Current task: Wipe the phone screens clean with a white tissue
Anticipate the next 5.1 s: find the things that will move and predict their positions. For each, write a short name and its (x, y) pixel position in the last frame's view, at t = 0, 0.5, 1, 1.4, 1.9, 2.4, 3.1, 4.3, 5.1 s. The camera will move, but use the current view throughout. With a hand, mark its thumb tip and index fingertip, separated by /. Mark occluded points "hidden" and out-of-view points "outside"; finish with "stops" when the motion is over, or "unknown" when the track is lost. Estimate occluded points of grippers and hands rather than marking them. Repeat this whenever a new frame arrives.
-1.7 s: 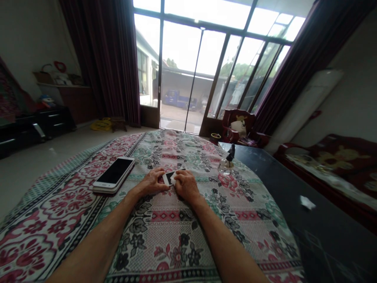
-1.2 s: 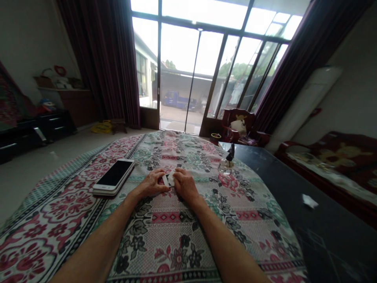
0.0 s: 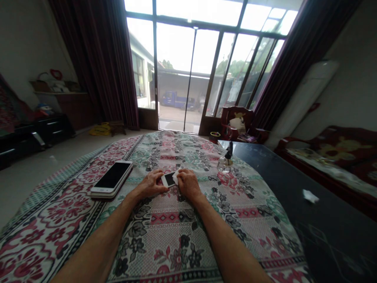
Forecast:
small white smartphone: (172, 178) (178, 174) (173, 179) (175, 176) (176, 175) (173, 175) (179, 174) (171, 176) (189, 169)
white tissue: (176, 176) (164, 179) (177, 175) (176, 173) (176, 172) (173, 173) (182, 166) (172, 174) (171, 173)
left hand: (167, 189)/(167, 180) (166, 188)/(167, 181) (167, 189)/(167, 180) (170, 184)/(172, 173) (172, 184)/(173, 170) stops
right hand: (179, 177)/(176, 179) (166, 183)/(163, 185) (180, 174)/(176, 175) (178, 174)/(175, 176) (179, 171)/(177, 173) (178, 171)/(174, 171) (185, 165)/(181, 166) (176, 176)/(173, 178) (174, 174)/(172, 177)

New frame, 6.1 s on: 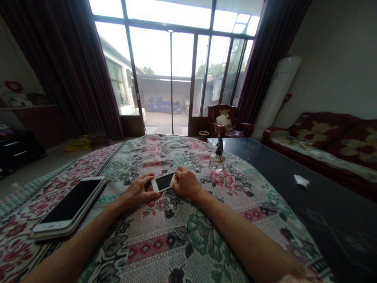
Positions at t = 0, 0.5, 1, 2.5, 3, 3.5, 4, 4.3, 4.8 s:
small white smartphone: (166, 182) (166, 181) (167, 181) hidden (165, 182) (157, 184) (178, 176) (166, 182) (167, 182)
white tissue: (173, 180) (155, 184) (178, 171) (156, 182) (170, 175) (160, 181) (154, 183) (173, 175) (182, 185)
right hand: (176, 180)/(175, 181) (159, 180)/(157, 182) (181, 170)/(178, 172) (162, 183)/(157, 182) (175, 176)/(172, 177) (165, 181)/(160, 182) (158, 187)/(153, 188) (178, 174)/(173, 175) (188, 182)/(182, 184)

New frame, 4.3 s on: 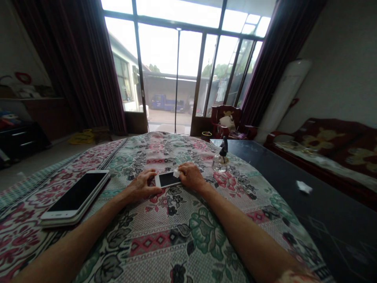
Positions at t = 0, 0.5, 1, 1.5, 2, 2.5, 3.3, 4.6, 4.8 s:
small white smartphone: (169, 179) (170, 179) (170, 179) (170, 178) (167, 177) (170, 178) (169, 179) (179, 174) (178, 174)
white tissue: (176, 173) (185, 184) (180, 174) (185, 181) (162, 189) (185, 180) (181, 174) (157, 183) (158, 187)
left hand: (160, 189)/(160, 176) (160, 189)/(160, 176) (161, 190)/(161, 176) (161, 189)/(161, 176) (159, 191)/(161, 177) (159, 190)/(162, 177) (159, 190)/(162, 177) (156, 192)/(159, 180) (153, 192)/(158, 178)
right hand: (181, 173)/(176, 173) (191, 181)/(185, 183) (186, 175)/(182, 177) (190, 179)/(185, 181) (165, 187)/(166, 194) (190, 177)/(187, 183) (184, 174)/(180, 175) (162, 185)/(155, 186) (166, 189)/(157, 190)

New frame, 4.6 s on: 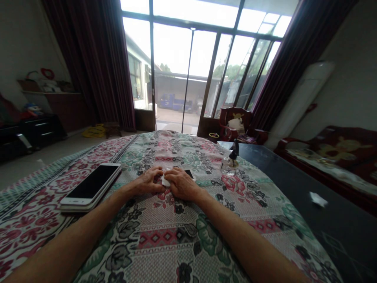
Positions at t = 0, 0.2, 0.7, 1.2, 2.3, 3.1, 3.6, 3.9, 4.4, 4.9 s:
small white smartphone: (187, 174) (186, 174) (189, 174) (178, 174) (170, 177) (187, 173) (176, 178) (187, 174) (176, 177) (187, 173)
white tissue: (166, 180) (166, 185) (165, 179) (169, 189) (173, 184) (168, 180) (181, 172) (166, 179) (183, 172) (167, 179)
right hand: (170, 183)/(163, 183) (173, 187)/(165, 187) (170, 182)/(163, 179) (174, 189)/(164, 190) (177, 182)/(170, 184) (171, 183)/(165, 185) (186, 175)/(183, 176) (171, 183)/(165, 184) (188, 174)/(182, 175) (171, 183)/(164, 181)

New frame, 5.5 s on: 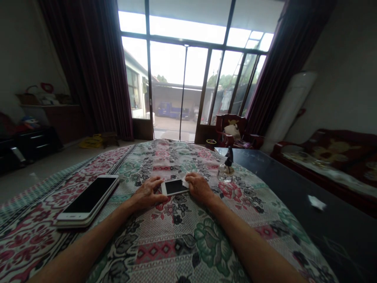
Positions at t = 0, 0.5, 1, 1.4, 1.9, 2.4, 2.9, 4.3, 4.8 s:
white tissue: (185, 182) (186, 181) (185, 183) (188, 191) (185, 182) (188, 185) (190, 195) (168, 191) (181, 186)
right hand: (191, 183)/(183, 184) (191, 182)/(183, 181) (192, 185)/(183, 182) (196, 195)/(184, 191) (191, 184)/(182, 183) (194, 190)/(184, 185) (195, 191)/(190, 195) (175, 196)/(167, 196) (187, 187)/(180, 190)

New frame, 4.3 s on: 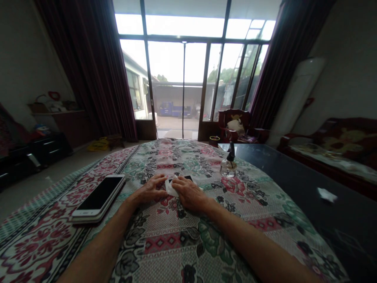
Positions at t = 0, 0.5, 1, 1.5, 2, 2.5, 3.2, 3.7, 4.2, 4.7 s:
small white smartphone: (183, 180) (177, 184) (185, 181) (178, 184) (186, 181) (174, 185) (174, 185) (176, 184) (184, 181) (177, 184)
white tissue: (171, 188) (184, 183) (166, 189) (186, 179) (165, 188) (179, 184) (177, 185) (181, 182) (168, 190) (182, 182)
left hand: (166, 194)/(168, 179) (165, 195)/(169, 179) (162, 192)/(169, 182) (161, 190)/(170, 181) (160, 190)/(169, 183) (159, 190)/(169, 181) (159, 190)/(169, 182) (159, 190)/(169, 182) (160, 190)/(168, 182) (164, 191)/(169, 182)
right hand: (178, 192)/(171, 192) (190, 183)/(183, 187) (171, 194)/(166, 194) (191, 183)/(185, 182) (170, 194)/(165, 188) (185, 185)/(180, 185) (181, 187)/(178, 189) (186, 184)/(181, 187) (175, 195)/(169, 194) (189, 184)/(184, 185)

